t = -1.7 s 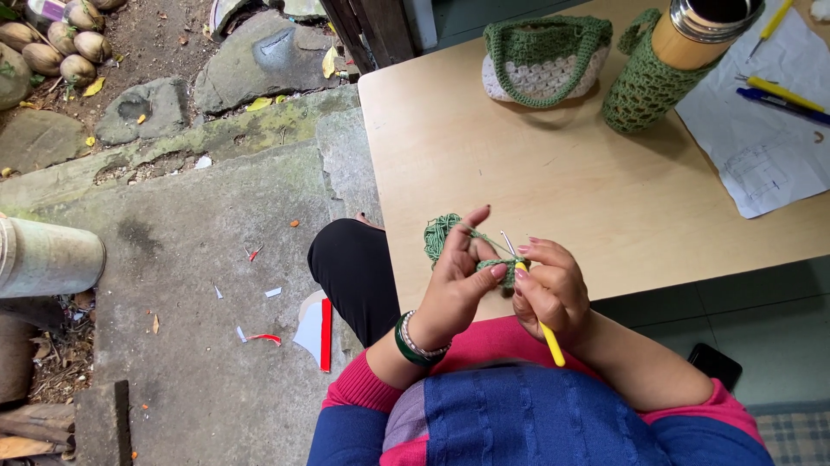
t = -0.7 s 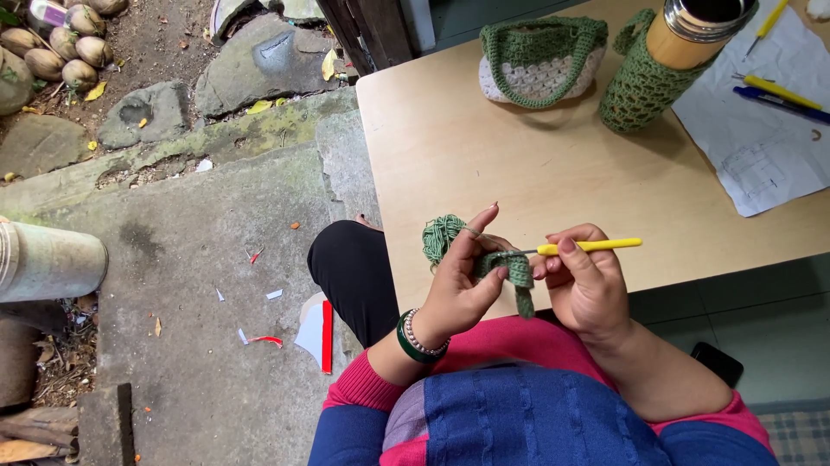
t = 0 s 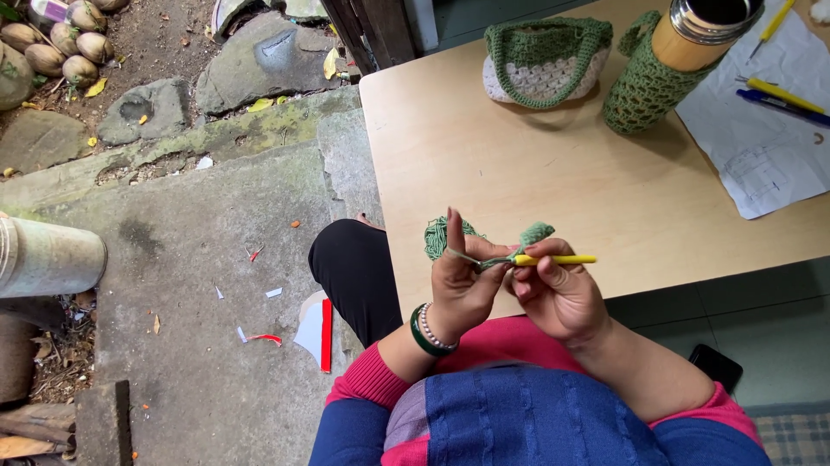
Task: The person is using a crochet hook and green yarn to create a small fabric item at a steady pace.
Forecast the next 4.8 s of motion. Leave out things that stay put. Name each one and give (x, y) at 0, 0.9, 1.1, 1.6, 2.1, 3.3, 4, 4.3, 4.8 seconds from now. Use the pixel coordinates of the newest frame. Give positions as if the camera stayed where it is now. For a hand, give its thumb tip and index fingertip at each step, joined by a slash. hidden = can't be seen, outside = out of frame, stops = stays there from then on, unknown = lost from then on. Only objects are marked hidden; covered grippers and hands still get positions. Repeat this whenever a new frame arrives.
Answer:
yellow-handled crochet hook: (539, 260) (573, 266) (570, 258) (589, 248) (582, 263) (563, 249) (532, 257) (566, 271) (591, 284)
small green crocheted piece: (521, 246) (515, 296) (516, 283) (509, 292) (510, 284) (515, 278) (505, 249) (502, 275) (501, 290)
left hand: (509, 262)/(451, 211) (513, 292)/(504, 217) (516, 279)/(497, 214) (497, 270)/(492, 216) (502, 271)/(498, 225) (510, 266)/(504, 212) (501, 256)/(459, 210) (494, 271)/(466, 209) (492, 277)/(487, 219)
right hand: (543, 259)/(531, 248) (567, 266)/(555, 267) (559, 250)/(556, 252) (571, 240)/(571, 243) (550, 258)/(549, 256) (557, 244)/(549, 244) (539, 254)/(524, 243) (555, 278)/(544, 265) (567, 294)/(557, 282)

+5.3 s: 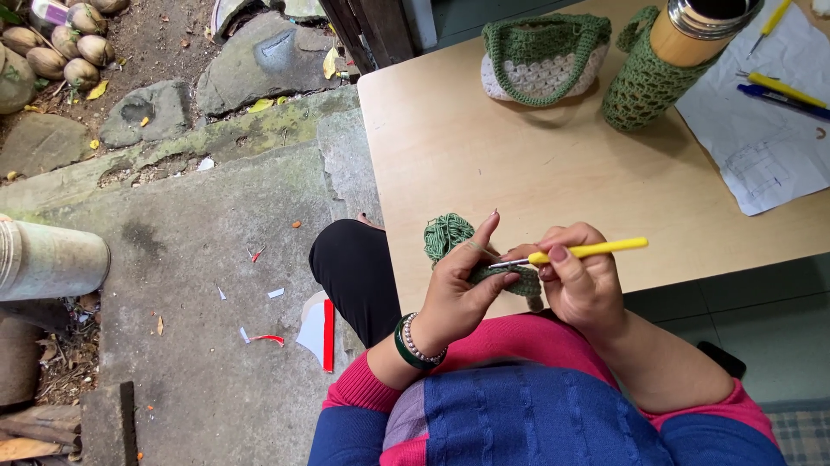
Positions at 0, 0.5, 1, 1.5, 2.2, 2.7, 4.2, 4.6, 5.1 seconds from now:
yellow-handled crochet hook: (568, 254) (582, 242) (568, 268) (530, 297) (570, 252) (537, 248) (569, 262) (579, 244) (581, 263)
small green crocheted piece: (517, 281) (508, 294) (507, 285) (498, 277) (515, 271) (504, 238) (519, 285) (511, 295) (512, 280)
left hand: (514, 276)/(494, 217) (489, 270)/(492, 224) (499, 272)/(502, 228) (492, 264)/(503, 221) (506, 270)/(509, 223) (500, 249)/(467, 209) (509, 280)/(502, 226) (490, 276)/(502, 229) (500, 275)/(511, 226)
right hand: (554, 247)/(544, 250) (567, 235)/(561, 240) (536, 262)/(531, 259) (507, 295)/(505, 294) (562, 247)/(550, 248) (535, 241)/(521, 236) (548, 259)/(541, 261) (567, 238)/(563, 243) (553, 254)/(549, 253)

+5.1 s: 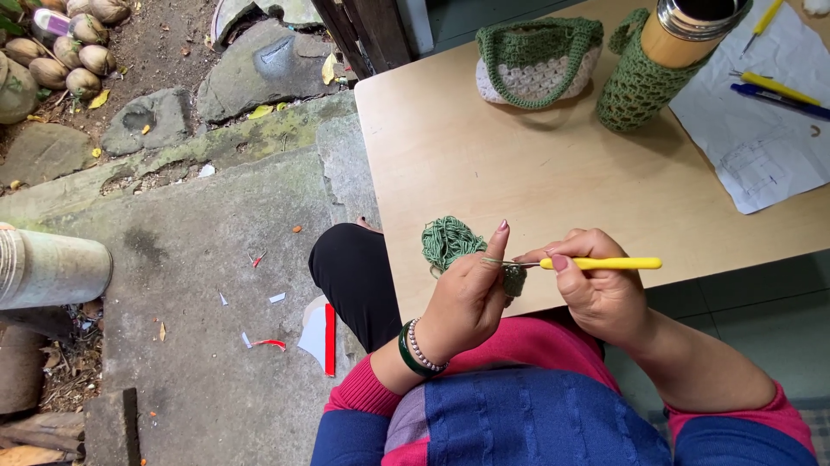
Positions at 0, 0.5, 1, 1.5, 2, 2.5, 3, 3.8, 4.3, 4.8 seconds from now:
yellow-handled crochet hook: (581, 263) (528, 302) (587, 284) (545, 250) (531, 257) (546, 256) (555, 267) (573, 285) (572, 294) (566, 279)
small green crocheted piece: (512, 281) (501, 289) (508, 277) (501, 265) (508, 242) (495, 230) (491, 276) (475, 307) (472, 308) (512, 291)
left hand: (501, 276)/(510, 227) (491, 273)/(507, 228) (489, 273)/(503, 225) (508, 266)/(487, 209) (495, 256)/(455, 211) (493, 257)/(467, 239) (483, 272)/(454, 215) (477, 296)/(495, 231) (473, 292)/(495, 228) (518, 286)/(517, 227)
right hand: (553, 254)/(549, 253) (510, 293)/(506, 296) (562, 282)/(550, 275) (542, 242)/(530, 242) (535, 253)/(523, 243) (540, 250)/(528, 244) (542, 274)/(534, 262) (552, 295)/(542, 287) (550, 302)/(541, 293) (546, 277)/(537, 274)

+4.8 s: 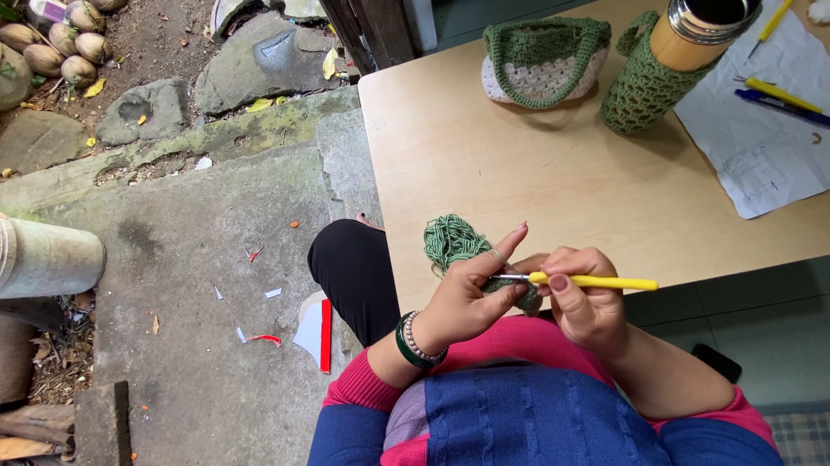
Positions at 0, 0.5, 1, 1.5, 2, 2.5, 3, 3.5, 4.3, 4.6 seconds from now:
yellow-handled crochet hook: (575, 281) (570, 254) (596, 267) (545, 309) (556, 314) (565, 252) (545, 251) (551, 261) (583, 295) (584, 300)
small green crocheted piece: (517, 291) (516, 295) (510, 300) (515, 283) (490, 301) (507, 261) (495, 253) (500, 265) (490, 308) (484, 308)
left hand: (523, 286)/(524, 227) (498, 278)/(503, 231) (492, 279)/(505, 233) (497, 276)/(496, 225) (484, 276)/(503, 228) (507, 272)/(513, 229) (505, 256)/(480, 211) (494, 269)/(476, 224) (494, 284)/(497, 231) (493, 286)/(504, 237)
right hand: (555, 279)/(545, 275) (568, 247)/(561, 248) (575, 261)/(569, 264) (522, 295)/(518, 283) (529, 312)/(522, 308) (561, 244)/(549, 245) (537, 243)/(529, 242) (553, 265)/(546, 252) (560, 302)/(555, 293) (558, 307)/(553, 301)

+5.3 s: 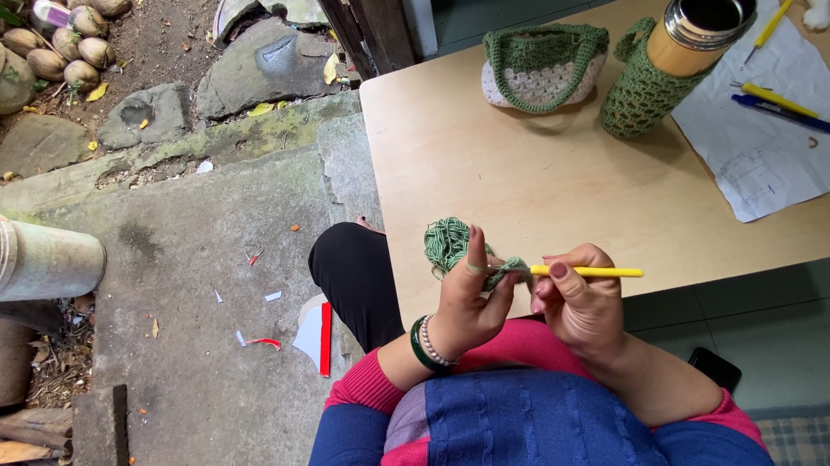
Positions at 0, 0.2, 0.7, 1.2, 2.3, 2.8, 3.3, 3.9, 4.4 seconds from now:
yellow-handled crochet hook: (571, 271) (544, 263) (568, 281) (580, 293) (590, 308) (578, 278) (581, 253) (604, 269) (582, 277)
small green crocheted piece: (504, 272) (506, 256) (497, 289) (483, 312) (477, 321) (523, 288) stops
left hand: (513, 277)/(476, 227) (510, 269)/(482, 233) (489, 278)/(473, 218) (488, 292)/(501, 234) (483, 300)/(530, 249) (528, 291)/(528, 238) (500, 274)/(510, 233) (496, 280)/(510, 236) (503, 285)/(518, 243)
right hand: (554, 262)/(550, 263) (547, 257)/(537, 251) (553, 291)/(548, 281) (564, 300)/(556, 292) (567, 317)/(558, 303) (558, 271)/(552, 268) (572, 245)/(565, 247) (580, 263)/(576, 264) (548, 267)/(547, 266)

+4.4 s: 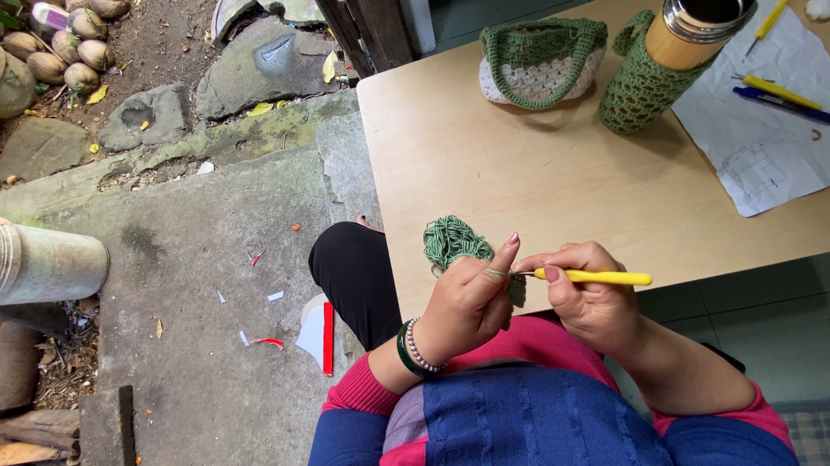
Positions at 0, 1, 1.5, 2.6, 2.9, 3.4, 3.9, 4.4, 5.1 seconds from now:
yellow-handled crochet hook: (581, 276) (603, 278) (568, 261) (577, 283) (583, 288) (574, 259) (579, 258) (590, 266) (536, 317)
small green crocheted piece: (516, 290) (531, 277) (516, 269) (493, 306) (485, 311) (517, 285) (506, 305) (511, 304) (495, 312)
left hand: (502, 284)/(516, 242) (508, 275)/(521, 233) (517, 272)/(485, 212) (486, 287)/(485, 228) (485, 293)/(496, 231) (502, 280)/(505, 238) (486, 287)/(506, 242) (494, 287)/(511, 239) (490, 272)/(519, 243)
right hand: (547, 266)/(545, 265) (588, 280)/(576, 273) (557, 251)/(549, 251) (561, 294)/(552, 282) (571, 298)/(559, 290) (560, 256)/(557, 257) (566, 254)/(562, 257) (564, 258)/(560, 263) (507, 302)/(506, 310)

